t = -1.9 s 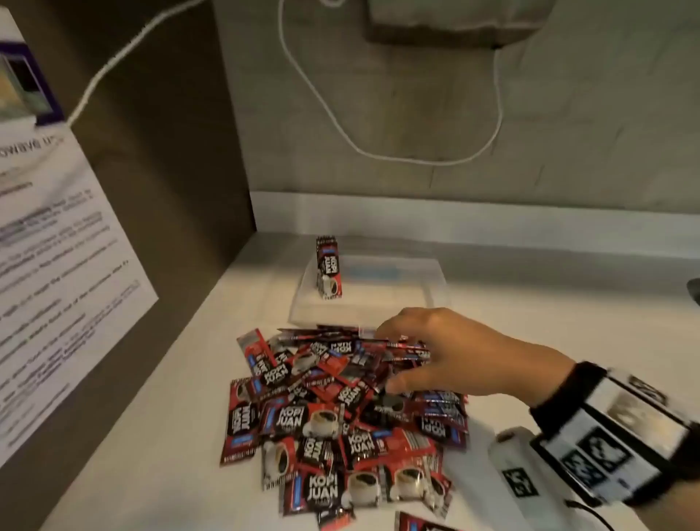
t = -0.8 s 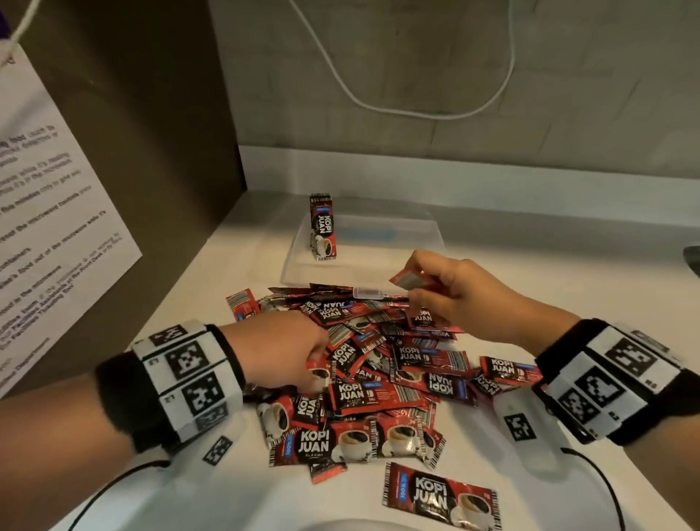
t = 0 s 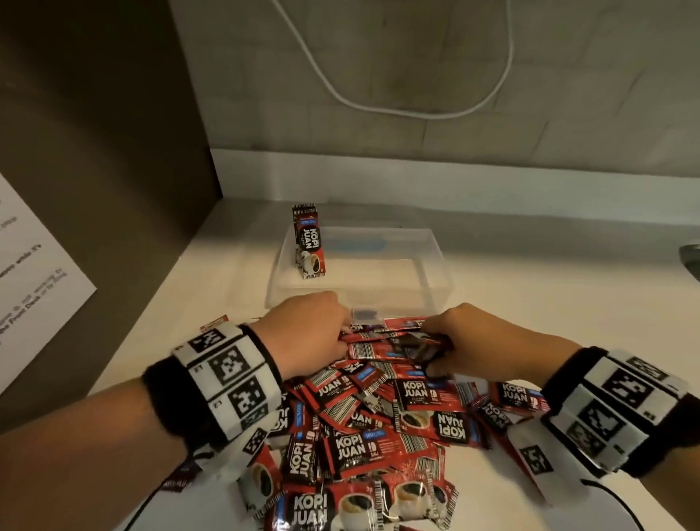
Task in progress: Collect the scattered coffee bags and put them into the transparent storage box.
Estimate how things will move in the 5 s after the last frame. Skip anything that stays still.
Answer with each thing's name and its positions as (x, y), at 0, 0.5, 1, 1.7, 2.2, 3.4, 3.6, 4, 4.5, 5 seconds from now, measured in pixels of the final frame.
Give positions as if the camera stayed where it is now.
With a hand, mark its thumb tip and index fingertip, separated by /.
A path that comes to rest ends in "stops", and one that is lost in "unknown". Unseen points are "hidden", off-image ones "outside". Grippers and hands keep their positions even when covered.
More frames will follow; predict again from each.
bunch of red coffee sachets: (429, 346) (500, 354) (519, 365) (509, 370) (417, 345) (395, 346) (400, 332) (449, 256) (435, 218) (425, 230)
bunch of red coffee sachets: hidden (344, 298) (349, 342) (340, 316) (326, 321) (330, 348) (314, 338) (293, 224) (393, 206) (401, 228)
left hand: (351, 340)/(349, 329) (354, 289)/(322, 299) (358, 363)/(357, 335) (331, 326)/(326, 327) (308, 342)/(359, 306) (329, 369)/(340, 359) (314, 352)/(317, 342) (298, 253)/(324, 230) (389, 221)/(395, 193) (408, 218)/(398, 215)
right hand: (423, 364)/(431, 355) (511, 417)/(489, 366) (503, 375)/(505, 375) (492, 399)/(477, 391) (410, 365)/(384, 344) (394, 348)/(382, 338) (388, 347)/(390, 335) (420, 242)/(410, 233) (422, 204)/(415, 201) (411, 208)/(403, 212)

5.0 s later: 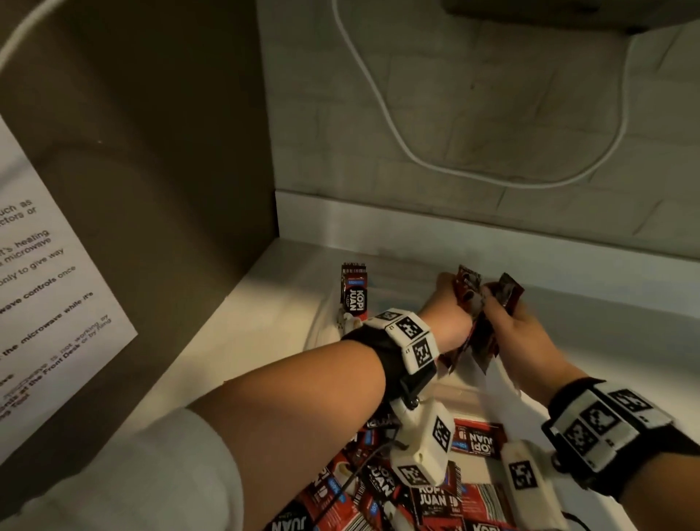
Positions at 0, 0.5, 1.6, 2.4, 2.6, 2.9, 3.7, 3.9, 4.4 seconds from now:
bunch of red coffee sachets: (494, 315) (430, 330) (430, 330) (428, 327) (432, 328) (433, 330) (436, 330) (438, 334) (438, 341)
left hand: (474, 298)/(462, 290) (433, 291)/(422, 275) (414, 362)/(427, 282) (420, 336)/(430, 290) (422, 372)/(420, 328) (434, 352)/(418, 283) (437, 362)/(436, 304) (452, 363)/(436, 291) (441, 396)/(437, 276)
right hand: (480, 288)/(469, 289) (412, 299)/(420, 275) (425, 309)/(420, 286) (434, 286)/(425, 276) (431, 288)/(427, 275) (416, 342)/(424, 280) (434, 299)/(424, 282) (443, 292)/(423, 283) (447, 288)/(431, 275)

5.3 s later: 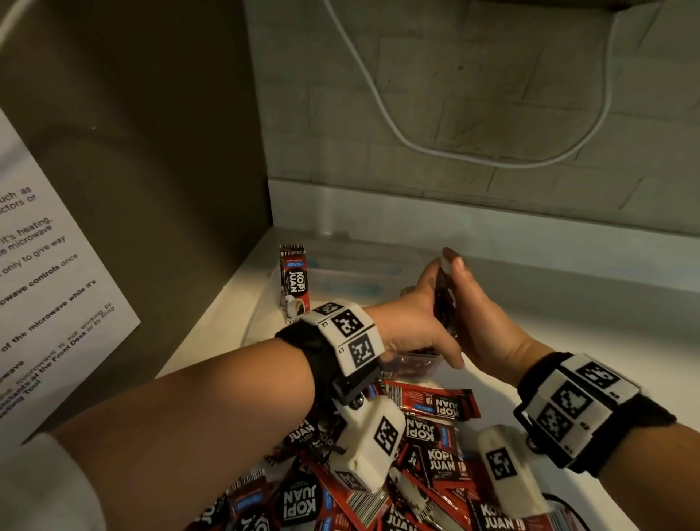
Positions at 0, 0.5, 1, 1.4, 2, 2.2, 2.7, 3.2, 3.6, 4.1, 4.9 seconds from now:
bunch of red coffee sachets: (443, 309) (430, 325) stops
bunch of red coffee sachets: hidden hidden hidden (276, 409) (353, 457) (359, 470) (354, 375) (391, 461) (374, 402) (426, 482) (403, 296)
bunch of red coffee sachets: hidden hidden hidden hidden (440, 422) (446, 424) (456, 401) (530, 474) (519, 424) (465, 441) (446, 449)
left hand: (459, 366)/(443, 255) (396, 321)/(397, 286) (311, 424)/(308, 392) (265, 450)/(285, 382) (372, 522)/(390, 434) (369, 506)/(393, 439) (375, 416)/(366, 389) (372, 453)/(384, 442) (393, 436)/(376, 423) (422, 504)/(419, 462) (399, 343)/(422, 321)
right hand: (446, 255)/(425, 257) (448, 331)/(467, 341) (422, 422)/(400, 412) (426, 419)/(401, 385) (435, 401)/(430, 390) (455, 425)/(447, 408) (445, 426)/(460, 418) outside/(516, 488) (507, 452)/(509, 447) (458, 491)/(459, 447) (445, 492)/(430, 448)

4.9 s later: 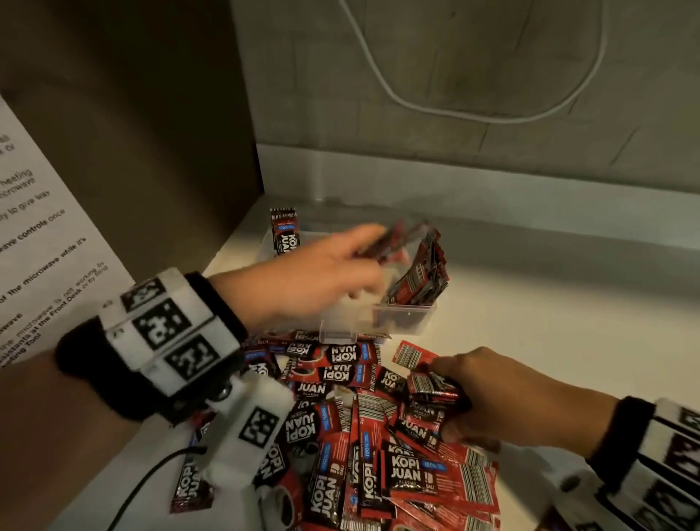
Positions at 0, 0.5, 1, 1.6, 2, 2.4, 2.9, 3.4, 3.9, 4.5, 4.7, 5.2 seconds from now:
bunch of red coffee sachets: (392, 243) (379, 210) (396, 243) hidden hidden hidden hidden hidden hidden hidden hidden hidden
bunch of red coffee sachets: (435, 392) (455, 378) (506, 174) (414, 239) (417, 240) (420, 249) (415, 271) (423, 260) stops
left hand: (387, 286)/(411, 268) (376, 229)/(388, 209) (403, 260)/(414, 256) (420, 223)/(437, 252) (384, 303)/(390, 284) (396, 292)/(404, 283) (406, 311)/(417, 269) (429, 314)/(427, 289) (429, 318)/(424, 291) (430, 321)/(409, 239) (418, 320)/(398, 230) (318, 347)/(317, 318)
right hand: (434, 429)/(421, 392) (449, 403)/(439, 387) (473, 164)/(481, 164) (394, 226)/(398, 221) (390, 249)/(398, 232) (388, 242)/(404, 220) (402, 235)/(383, 228) (399, 232)/(392, 216) (401, 213)/(406, 196) (442, 191)/(441, 192) (467, 176)/(463, 187) (421, 371)/(413, 342)

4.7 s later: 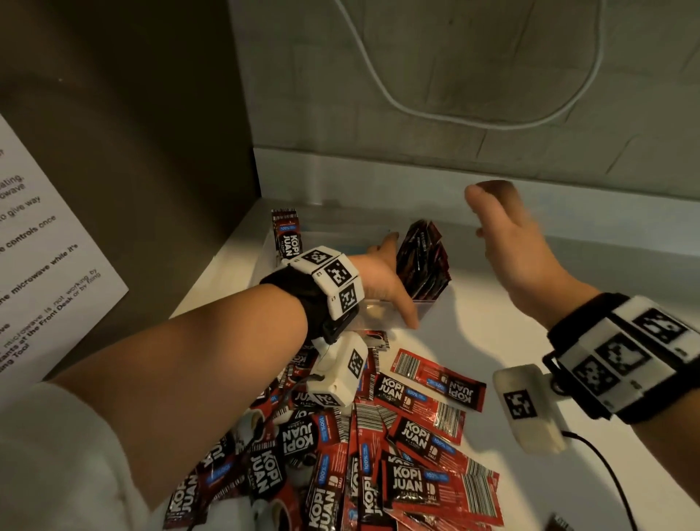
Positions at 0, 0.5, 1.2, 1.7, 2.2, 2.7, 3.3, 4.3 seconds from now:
bunch of red coffee sachets: hidden hidden hidden (315, 380) (351, 374) (319, 356) (312, 361) (334, 374)
bunch of red coffee sachets: hidden (429, 372) (422, 375) (449, 354) (417, 389) (419, 383) (468, 432) (442, 423)
left hand: (416, 327)/(397, 236) (316, 356)/(316, 327) (310, 396)/(316, 361) (335, 407)/(328, 366) (330, 369)/(324, 371) (335, 378)/(291, 360) (302, 361)/(303, 363) (353, 392)/(354, 377)
right hand: (467, 183)/(462, 193) (420, 379)/(412, 349) (406, 403)/(406, 365) (444, 365)/(450, 366) (401, 430)/(388, 364) (408, 443)/(409, 389) (447, 477)/(433, 420) (417, 460)/(428, 409)

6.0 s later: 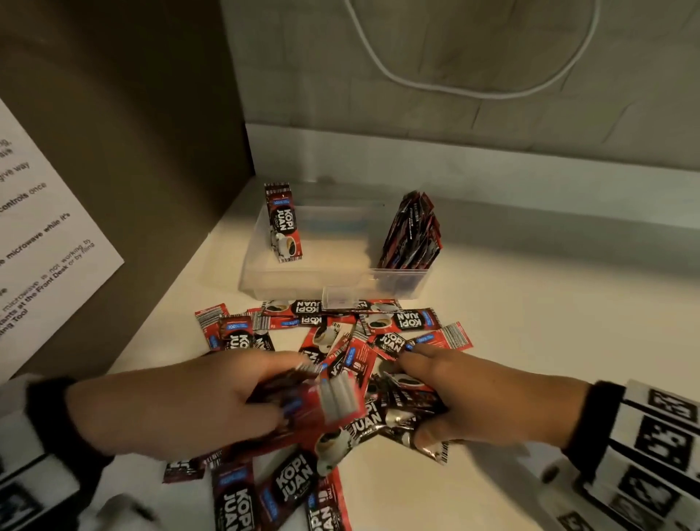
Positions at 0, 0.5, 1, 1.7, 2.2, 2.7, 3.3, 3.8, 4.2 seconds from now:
bunch of red coffee sachets: (306, 407) hidden hidden (394, 185) (362, 188) (405, 226) (413, 234) stops
bunch of red coffee sachets: (407, 392) hidden hidden (427, 151) hidden hidden hidden hidden hidden

